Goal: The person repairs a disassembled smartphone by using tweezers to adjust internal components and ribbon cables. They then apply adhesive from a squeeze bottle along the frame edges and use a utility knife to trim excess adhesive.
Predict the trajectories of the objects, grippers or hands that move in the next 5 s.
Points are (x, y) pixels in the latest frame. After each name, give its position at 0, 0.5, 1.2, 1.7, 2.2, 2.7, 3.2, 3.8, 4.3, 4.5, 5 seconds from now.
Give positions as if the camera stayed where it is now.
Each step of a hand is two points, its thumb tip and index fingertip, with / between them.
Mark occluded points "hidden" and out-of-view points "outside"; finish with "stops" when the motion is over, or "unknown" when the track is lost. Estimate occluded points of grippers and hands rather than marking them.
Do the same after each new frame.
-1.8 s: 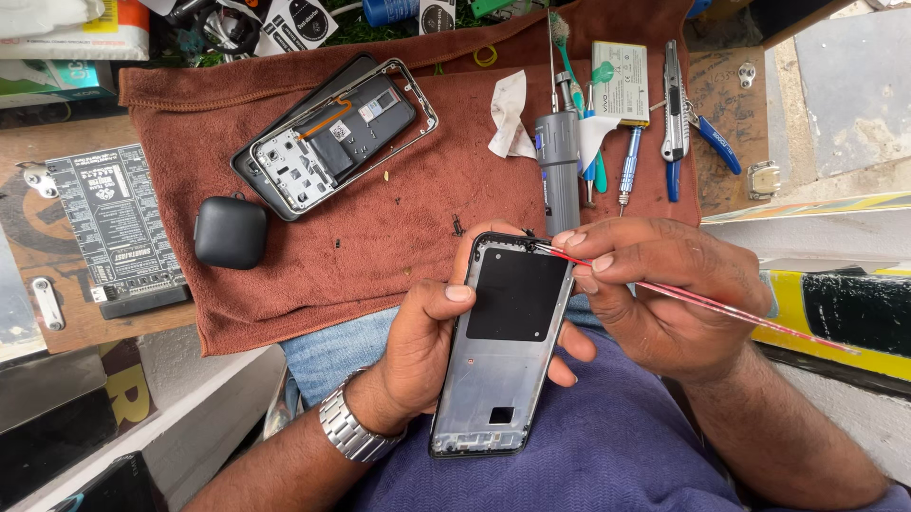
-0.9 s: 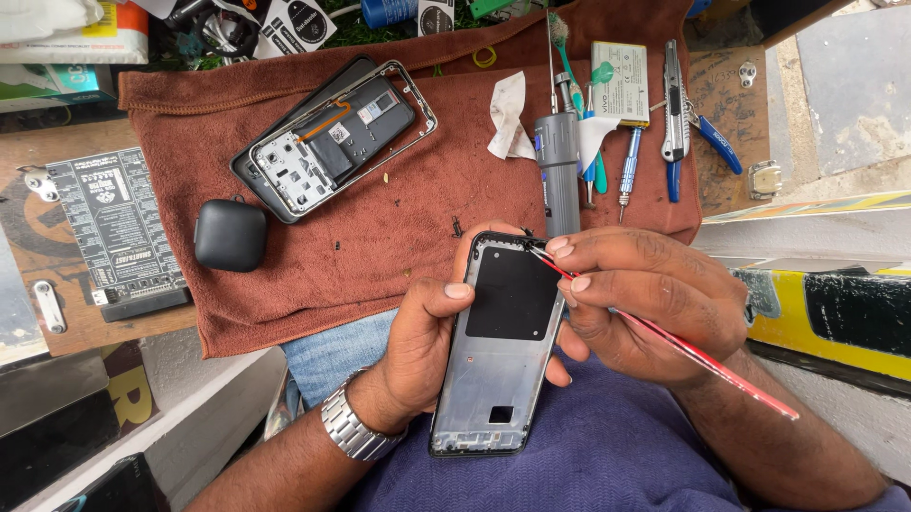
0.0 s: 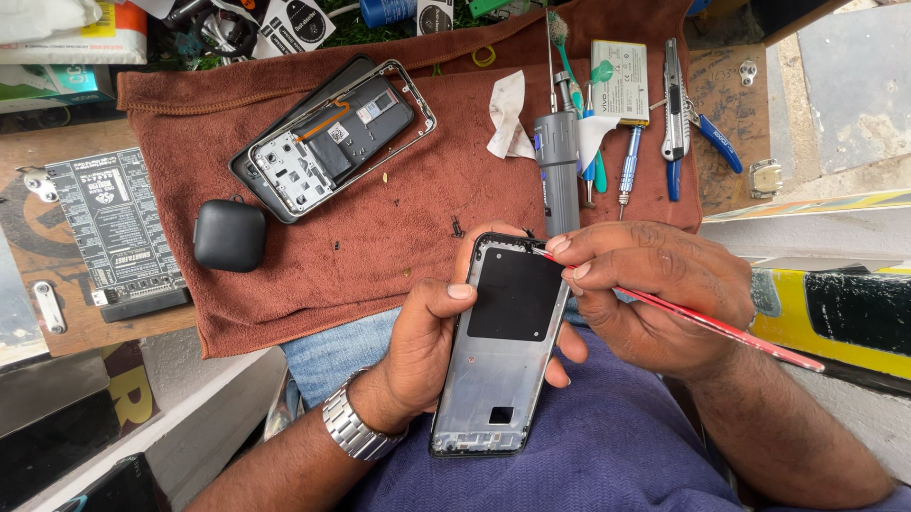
opened phone chassis with circuit board: (500, 344) (499, 342) (499, 344) (500, 343) (501, 343) (500, 342) (497, 340) (497, 339) (476, 325) (480, 327) (496, 317)
red tweezers: (680, 311) (686, 309) (683, 308) (681, 307) (688, 304) (654, 329) (654, 310) (637, 322) (757, 277) (742, 205) (656, 249)
left hand: (465, 274)/(547, 257) (466, 274)/(561, 273) (467, 275)/(560, 270) (468, 273)/(557, 268) (471, 274)/(562, 272) (468, 269)/(557, 264) (465, 266)/(556, 273) (467, 267)/(558, 277) (432, 239)/(493, 187) (504, 289)/(447, 164) (515, 285)/(490, 202)
right hand: (565, 274)/(582, 268) (570, 270)/(591, 265) (566, 275)/(582, 266) (565, 279)/(582, 270) (571, 274)/(588, 265) (553, 282)/(570, 273) (552, 272)/(571, 266) (543, 275)/(560, 269) (654, 254)/(677, 234) (682, 214)/(685, 209) (590, 255)/(600, 237)

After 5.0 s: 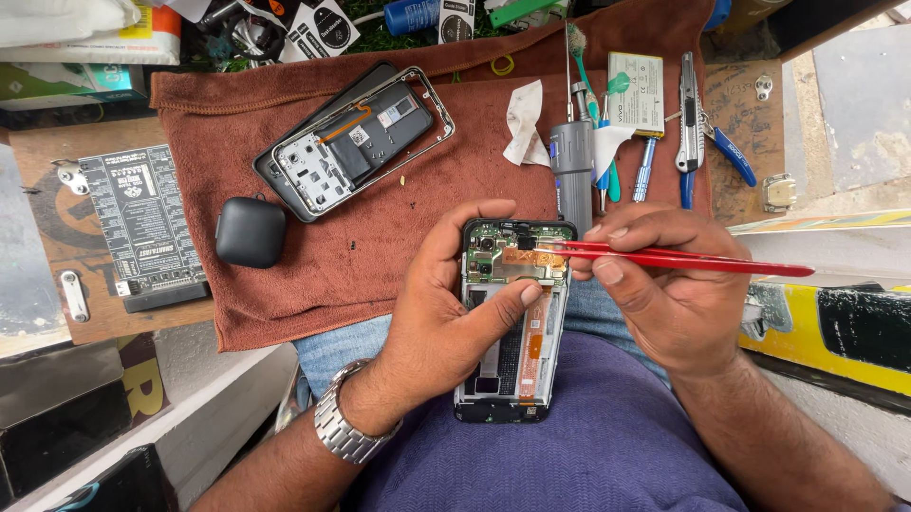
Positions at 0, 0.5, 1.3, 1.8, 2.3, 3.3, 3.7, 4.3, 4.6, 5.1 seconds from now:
opened phone chassis with circuit board: (514, 321) (512, 322) (519, 327) (526, 332) (522, 328) (519, 331) (517, 340) (510, 343) (509, 345) (516, 346)
red tweezers: (676, 260) (679, 233) (662, 195) (673, 178) (673, 190) (698, 285) (706, 268) (699, 255) (698, 282) (690, 294)
left hand: (534, 291)/(511, 209) (535, 296)/(516, 212) (543, 304)/(524, 217) (554, 313)/(539, 225) (545, 311)/(532, 222) (534, 313)/(502, 201) (537, 326)/(510, 248) (487, 287)/(499, 263) (493, 294)/(499, 261) (510, 300)/(507, 264)
right hand: (609, 264)/(620, 247) (617, 250)/(619, 227) (621, 218)/(614, 205) (629, 225)/(613, 216) (637, 234)/(625, 218) (608, 290)/(617, 271) (635, 300)/(628, 288) (624, 274)/(635, 253) (606, 285)/(622, 265) (602, 305)/(618, 277)

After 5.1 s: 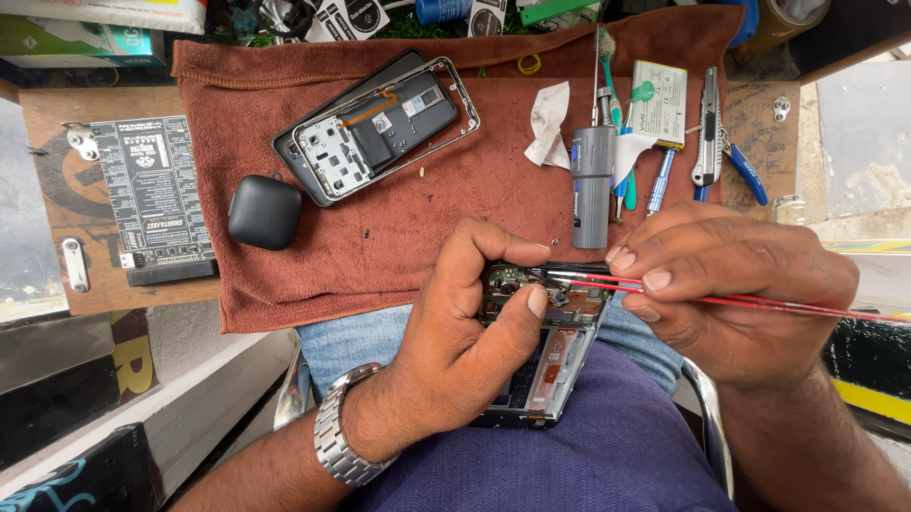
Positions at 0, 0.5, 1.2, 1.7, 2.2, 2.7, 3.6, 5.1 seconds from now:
red tweezers: (729, 299) (740, 287) (723, 297) (739, 288) (732, 323) (721, 320) (715, 373) (739, 291)
left hand: (537, 294)/(534, 258) (536, 296)/(532, 259) (535, 299)/(532, 266) (532, 296)/(531, 270) (502, 294)/(519, 275) (524, 307)/(521, 273) (515, 294)/(521, 268) (519, 294)/(524, 270)
right hand: (634, 305)/(653, 277) (654, 286)/(671, 271) (622, 302)/(637, 273) (654, 291)/(673, 271) (640, 316)/(662, 293) (625, 322)/(641, 293) (619, 347)/(634, 327) (678, 286)/(692, 274)

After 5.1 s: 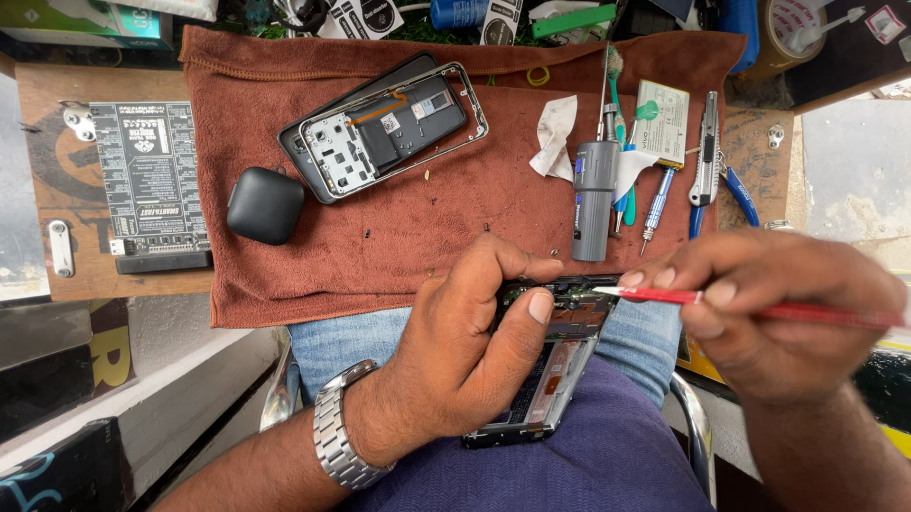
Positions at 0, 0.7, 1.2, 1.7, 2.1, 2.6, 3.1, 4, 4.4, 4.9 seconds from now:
red tweezers: (754, 306) (706, 242) (771, 300) (766, 359) (752, 374) (741, 407) (727, 415) (750, 398) (752, 389) (754, 365)
left hand: (539, 298)/(543, 275) (544, 312)/(548, 280) (539, 301)/(546, 272) (540, 298)/(545, 268) (544, 310)/(543, 281) stops
right hand: (693, 298)/(708, 287) (717, 245)/(708, 246) (706, 305)/(724, 292) (643, 337)/(666, 333) (643, 361)/(660, 339) (635, 379)/(655, 360) (623, 385)/(646, 363) (635, 382)/(652, 347) (632, 371)/(662, 341) (641, 333)/(663, 320)

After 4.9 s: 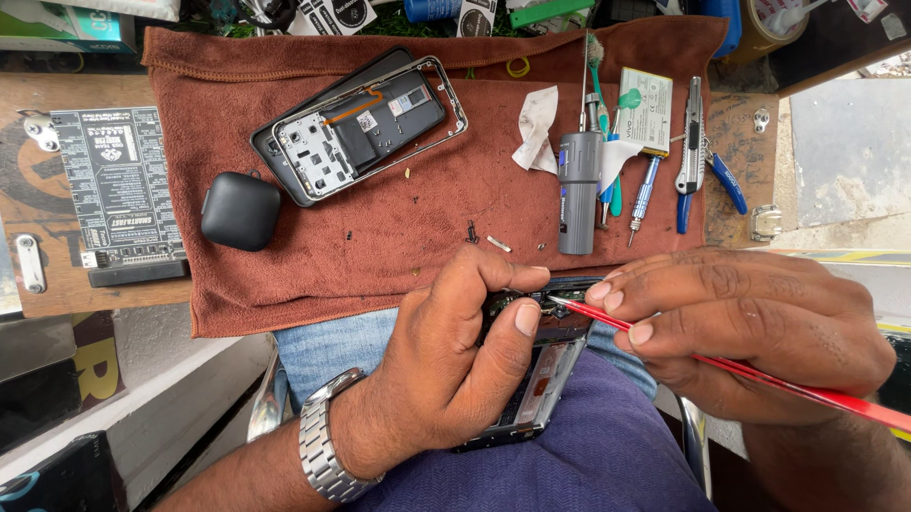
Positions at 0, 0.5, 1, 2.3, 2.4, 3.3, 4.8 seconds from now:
opened phone chassis with circuit board: (538, 360) (538, 361) (530, 363) (506, 353) (505, 352) (503, 360) (501, 351)
red tweezers: (729, 366) (734, 373) (734, 386) (633, 174) stops
left hand: (524, 313)/(525, 280) (526, 310)/(527, 280) (524, 303)/(525, 274) (498, 265)/(496, 246) (499, 269)/(498, 245) (495, 271)/(503, 251) (489, 264)/(495, 245)
right hand: (619, 333)/(641, 318) (632, 355)/(648, 327) (609, 345)/(630, 323) (540, 286)/(552, 268) (541, 284)/(556, 262) (532, 269)/(533, 249) (562, 276)/(571, 256)

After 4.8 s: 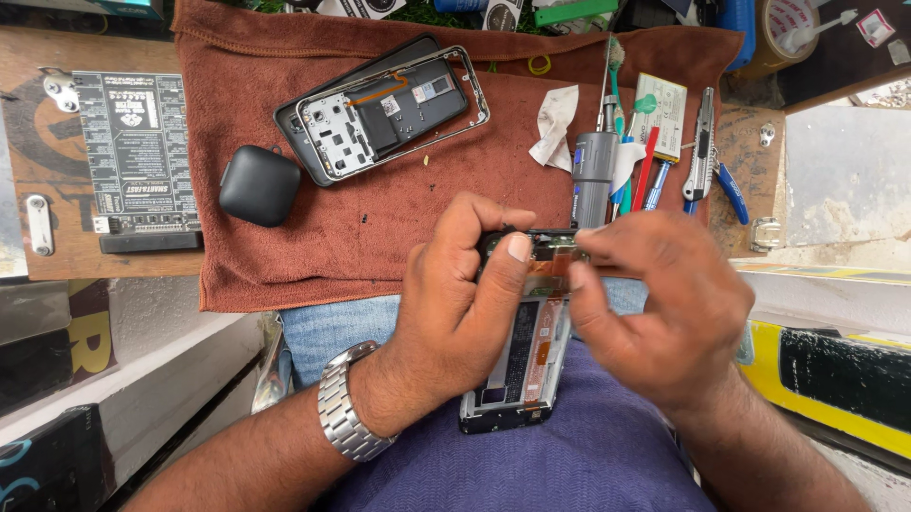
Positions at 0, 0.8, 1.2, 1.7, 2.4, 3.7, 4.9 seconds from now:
opened phone chassis with circuit board: (522, 330) (526, 251) (538, 244) (532, 242) stops
left hand: (517, 243)/(521, 227) (499, 260)/(489, 227) (521, 277)/(505, 245) (523, 283)/(507, 255) (516, 281)/(502, 255) (509, 273)/(495, 244) (518, 269)/(503, 242)
right hand: (585, 261)/(596, 241) (532, 250)/(555, 222) (541, 245)/(567, 220) (534, 247)/(553, 225) (530, 244)/(554, 217) (520, 232)/(540, 216) (533, 225)/(548, 218)

